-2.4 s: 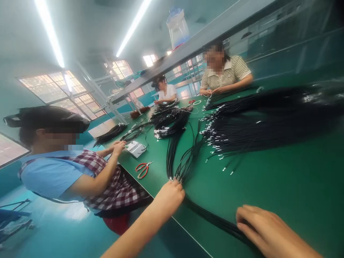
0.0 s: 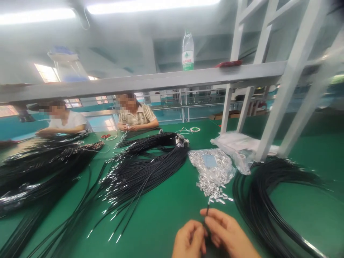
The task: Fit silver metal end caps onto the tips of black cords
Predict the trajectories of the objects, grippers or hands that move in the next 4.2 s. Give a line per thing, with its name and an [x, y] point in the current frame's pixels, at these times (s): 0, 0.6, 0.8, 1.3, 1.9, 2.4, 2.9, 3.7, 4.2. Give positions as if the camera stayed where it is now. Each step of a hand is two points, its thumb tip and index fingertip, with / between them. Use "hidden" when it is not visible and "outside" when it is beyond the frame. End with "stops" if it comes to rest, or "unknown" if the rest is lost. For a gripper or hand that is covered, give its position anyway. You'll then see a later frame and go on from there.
black cord: [205, 219] [206, 216] [207, 219] [209, 220] [207, 223] [202, 226] [210, 224] stops
silver metal end cap: hidden hidden [228, 197] [220, 199] [212, 210] [204, 222] [207, 228] stops
left hand: [204, 225]/[205, 238] [200, 225]/[205, 225] [201, 224]/[207, 233] [202, 226]/[208, 234] [202, 227]/[210, 235] [204, 226]/[203, 218] [208, 228]/[215, 233] [206, 231]/[213, 236] [205, 232]/[212, 236]
right hand: [207, 215]/[201, 217] [231, 197]/[228, 198] [233, 197]/[231, 203] [221, 197]/[218, 198] [213, 205]/[212, 206] [221, 203]/[221, 200] [225, 202]/[221, 206] [218, 199]/[219, 204] [217, 203]/[216, 205]

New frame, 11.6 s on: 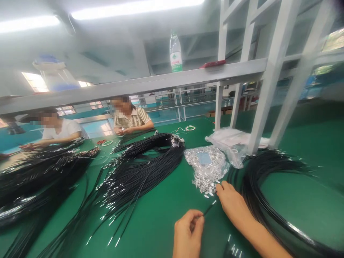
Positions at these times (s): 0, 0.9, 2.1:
black cord: [206, 212] [206, 214] [205, 223]
silver metal end cap: hidden [213, 202] [211, 217]
left hand: [202, 218]/[205, 219] [202, 219]/[208, 220] [212, 222]/[215, 217]
right hand: [222, 193]/[217, 195] [210, 201]/[212, 208] [224, 194]/[218, 197]

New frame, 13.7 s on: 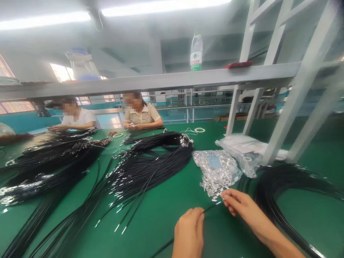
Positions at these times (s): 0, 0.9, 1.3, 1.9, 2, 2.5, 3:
black cord: [206, 209] [202, 215] [203, 212] stops
silver metal end cap: [222, 196] [212, 208] stops
left hand: [200, 214]/[208, 218] [204, 219]/[205, 208] [202, 215]/[207, 207] [202, 214]/[209, 210] [202, 214]/[209, 210] [202, 214]/[209, 211] [203, 216]/[210, 213]
right hand: [221, 194]/[223, 202] [221, 194]/[220, 194] [216, 200]/[212, 201] [224, 194]/[220, 196] [224, 193]/[221, 195] [221, 196]/[219, 196] [220, 196]/[221, 197]

